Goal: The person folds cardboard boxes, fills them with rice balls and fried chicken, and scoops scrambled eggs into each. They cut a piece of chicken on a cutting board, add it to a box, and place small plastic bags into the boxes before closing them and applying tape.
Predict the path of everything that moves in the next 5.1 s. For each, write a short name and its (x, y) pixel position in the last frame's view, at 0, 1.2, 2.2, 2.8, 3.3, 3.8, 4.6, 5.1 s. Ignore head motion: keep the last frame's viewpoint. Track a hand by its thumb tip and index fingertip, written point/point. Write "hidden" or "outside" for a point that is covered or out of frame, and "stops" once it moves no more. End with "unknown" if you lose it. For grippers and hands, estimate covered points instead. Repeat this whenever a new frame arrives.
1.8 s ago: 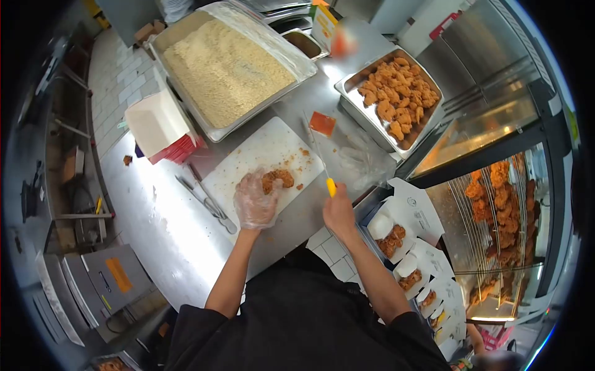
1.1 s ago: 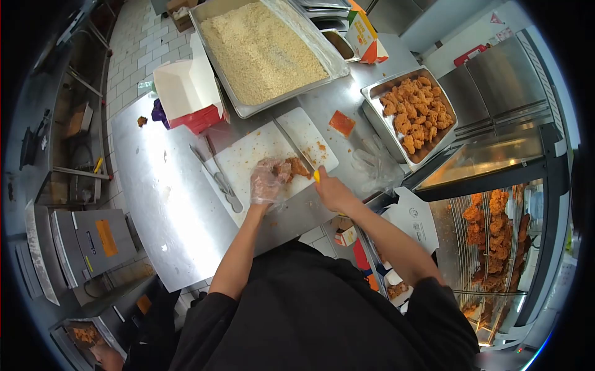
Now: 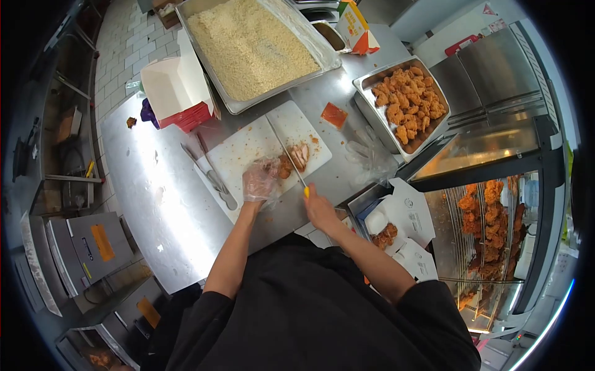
yellow-handled knife: (291, 161) (277, 166) (326, 162) stops
fried chicken cutlet: (293, 160) (291, 156) hidden hidden (410, 334) (409, 342) stops
cardboard meal box with rice and chicken: (383, 230) (383, 230) (383, 230) (383, 230) (383, 230) (383, 230) (353, 206) (364, 227)
cardboard meal box with rice, chicken and egg: (414, 262) (414, 262) (414, 262) (414, 262) (414, 262) (414, 262) (414, 262) (386, 272)
left hand: (277, 170)/(271, 161) (269, 173)/(271, 172) (291, 152)/(291, 148) (341, 178)/(341, 173) (420, 349)/(424, 346) (431, 344)/(440, 321) (364, 201)/(366, 188) (368, 222)/(375, 209)
right hand: (304, 198)/(311, 185) (290, 196)/(297, 187) (351, 303)/(352, 299) (337, 348)/(334, 348) (346, 363)/(345, 362) (404, 354)/(405, 352) (396, 328)/(392, 323) (405, 316)/(400, 313)

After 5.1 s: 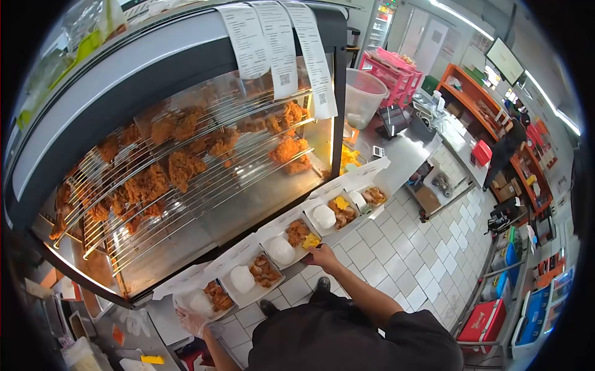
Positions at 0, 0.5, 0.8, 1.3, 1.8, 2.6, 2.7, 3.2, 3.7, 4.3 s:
cardboard meal box with rice, chicken and egg: (291, 243) (302, 235) stops
paper order receipt: (278, 48) (278, 48) (278, 48) (278, 48) (278, 48) (402, 94) (411, 99) (422, 152) (415, 148) (420, 142)
left hand: (187, 314)/(175, 308) (280, 276)/(279, 251) (322, 283)/(296, 253) (316, 280)/(288, 250) (298, 286)/(278, 259) (311, 265)/(294, 240) (328, 245)/(314, 227) (424, 174)/(418, 170) (416, 148)/(412, 140) (419, 151)/(416, 142)
right hand: (307, 248)/(304, 252) (338, 236)/(328, 228) (357, 133)/(349, 132) (342, 65)/(337, 63) (336, 43)/(333, 36) (447, 70)/(447, 52) (438, 112)/(447, 95) (423, 144)/(427, 132) (428, 141)/(430, 133) (428, 132)/(432, 131)

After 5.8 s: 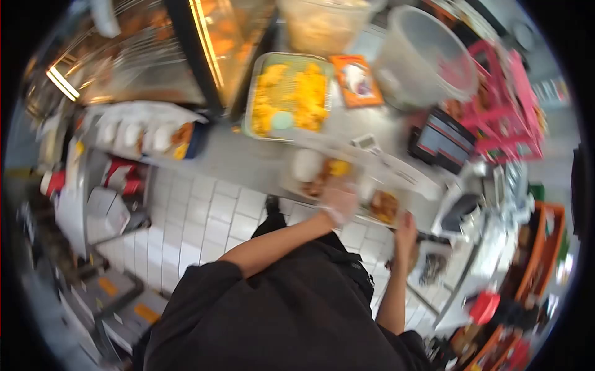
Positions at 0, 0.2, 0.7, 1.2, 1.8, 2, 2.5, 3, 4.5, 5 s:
fried chicken cutlet: (383, 205) (409, 205) stops
cardboard meal box with rice, chicken and egg: (135, 136) (135, 136) (135, 136) (177, 143) (164, 149) stops
cardboard meal box with rice, chicken and egg: (173, 139) (173, 139) (173, 139) (229, 154) (217, 148) stops
cardboard meal box with rice, chicken and egg: (318, 173) (350, 173) (354, 178) stops
cardboard meal box with rice, chicken and egg: (379, 202) (406, 201) stops
light green plastic scoop: (283, 122) (283, 122) (283, 122) (283, 122) (285, 103) (275, 124) (287, 101) (269, 123) (282, 101) (189, 148)
left hand: (353, 197)/(349, 194) (367, 200)/(360, 194) (142, 141)/(142, 145) (196, 153)/(194, 144) (250, 160)/(252, 162) (269, 139)/(276, 147) (266, 128)/(272, 138) (269, 129)/(271, 136) (141, 177)/(143, 176) (149, 155)/(149, 151)
right hand: (403, 214)/(403, 212) (428, 212)/(428, 212) (205, 158)/(211, 152) (269, 148)/(274, 148) (294, 124)/(295, 120) (289, 134)/(289, 128) (292, 117)/(294, 114) (282, 116)/(283, 116) (270, 105)/(263, 115) (174, 165)/(172, 158)

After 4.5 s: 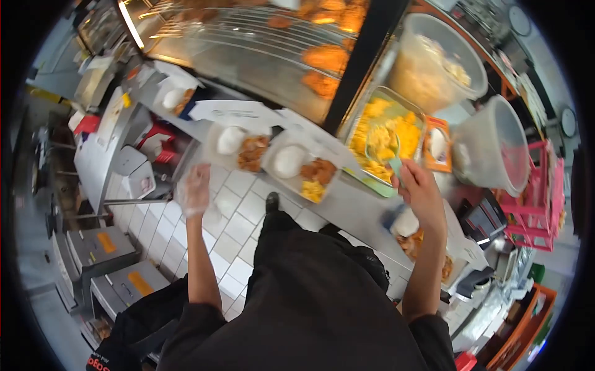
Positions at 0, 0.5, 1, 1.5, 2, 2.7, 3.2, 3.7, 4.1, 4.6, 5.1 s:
cardboard meal box with rice, chicken and egg: (239, 147) (240, 146) (253, 152) (272, 153) stops
light green plastic scoop: (385, 150) (261, 151) (408, 163) (387, 143) stops
small plastic bags of green sauce: hidden hidden hidden hidden hidden hidden (507, 150) (401, 226) (376, 245) (299, 225) (291, 230)
small plastic bag of green sauce: hidden hidden hidden hidden hidden hidden hidden hidden (373, 270) (398, 232) (400, 236)
left hand: (210, 170)/(212, 168) (217, 144)/(218, 140) (229, 142)/(233, 135) (208, 157)/(210, 142) (259, 268)/(254, 261) (272, 260)/(267, 252) (296, 261)/(291, 253) (399, 235)/(398, 215) (380, 247)/(382, 235) (312, 223)/(308, 211) (294, 222)/(288, 214)
right hand: (398, 166)/(385, 170) (253, 170)/(252, 161) (387, 180)/(394, 176) (510, 152)/(511, 148) (474, 150)/(470, 146) (482, 169)/(480, 150) (510, 147)/(511, 142) (412, 250)/(423, 231) (395, 280)/(396, 276) (399, 240)/(402, 233) (330, 237)/(330, 229)

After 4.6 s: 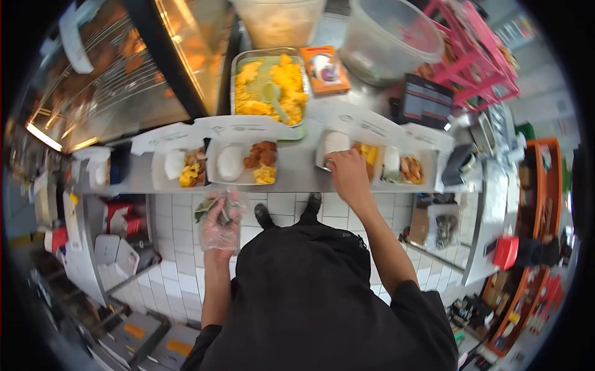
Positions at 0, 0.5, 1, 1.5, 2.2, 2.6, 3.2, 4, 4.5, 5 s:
small plastic bags of green sauce: (214, 209) (208, 216) (174, 192) (150, 190) (148, 181) (403, 67) hidden hidden hidden hidden
small plastic bag of green sauce: hidden hidden (228, 199) (240, 182) (244, 178) stops
small plastic bags of brown sauce: hidden hidden hidden hidden hidden hidden (356, 56) (389, 22) (417, 14) (404, 27)
left hand: (223, 201)/(216, 193) (212, 208)/(205, 205) (187, 192)/(181, 184) (160, 187)/(155, 181) (133, 177)/(140, 162) (249, 128)/(250, 86) (296, 172)/(289, 162) (317, 149)/(304, 141) (418, 12)/(409, 4) (440, 3)/(441, 8)
right hand: (327, 168)/(325, 161) (239, 202)/(234, 196) (207, 190)/(212, 190) (202, 176)/(197, 160) (161, 184)/(160, 168) (384, 54)/(389, 48) (376, 57)/(375, 47) (403, 10)/(398, 8) (438, 6)/outside (443, 17)/(443, 12)

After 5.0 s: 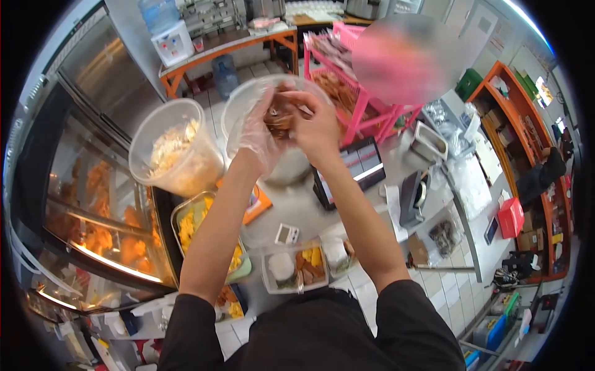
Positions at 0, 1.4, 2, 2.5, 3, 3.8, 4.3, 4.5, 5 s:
fried chicken cutlet: (359, 244) (359, 244) (359, 244) (359, 244) (357, 244) (376, 240) hidden hidden hidden
cardboard meal box with rice, chicken and egg: (174, 318) (174, 318) (174, 318) (188, 311) stops
cardboard meal box with rice, chicken and egg: (339, 253) (339, 253) (339, 253) (339, 253) (350, 250) (370, 243) stops
small plastic bags of brown sauce: (279, 121) (266, 297) (238, 290) (233, 288) (233, 288) hidden hidden hidden hidden
left hand: (275, 95)/(285, 92) (244, 313)/(240, 293) (155, 332)/(148, 330) (175, 322)/(171, 316) (281, 302)/(295, 305) (329, 239)/(324, 228) (344, 262)/(343, 246) (347, 262)/(341, 243) (344, 256)/(345, 240)
right hand: (291, 103)/(289, 95) (249, 304)/(244, 297) (226, 304)/(223, 303) (360, 277)/(361, 277) (382, 237)/(387, 229) (386, 186)/(368, 175) (392, 230)/(383, 216) (388, 238)/(382, 221) (389, 238)/(380, 220)

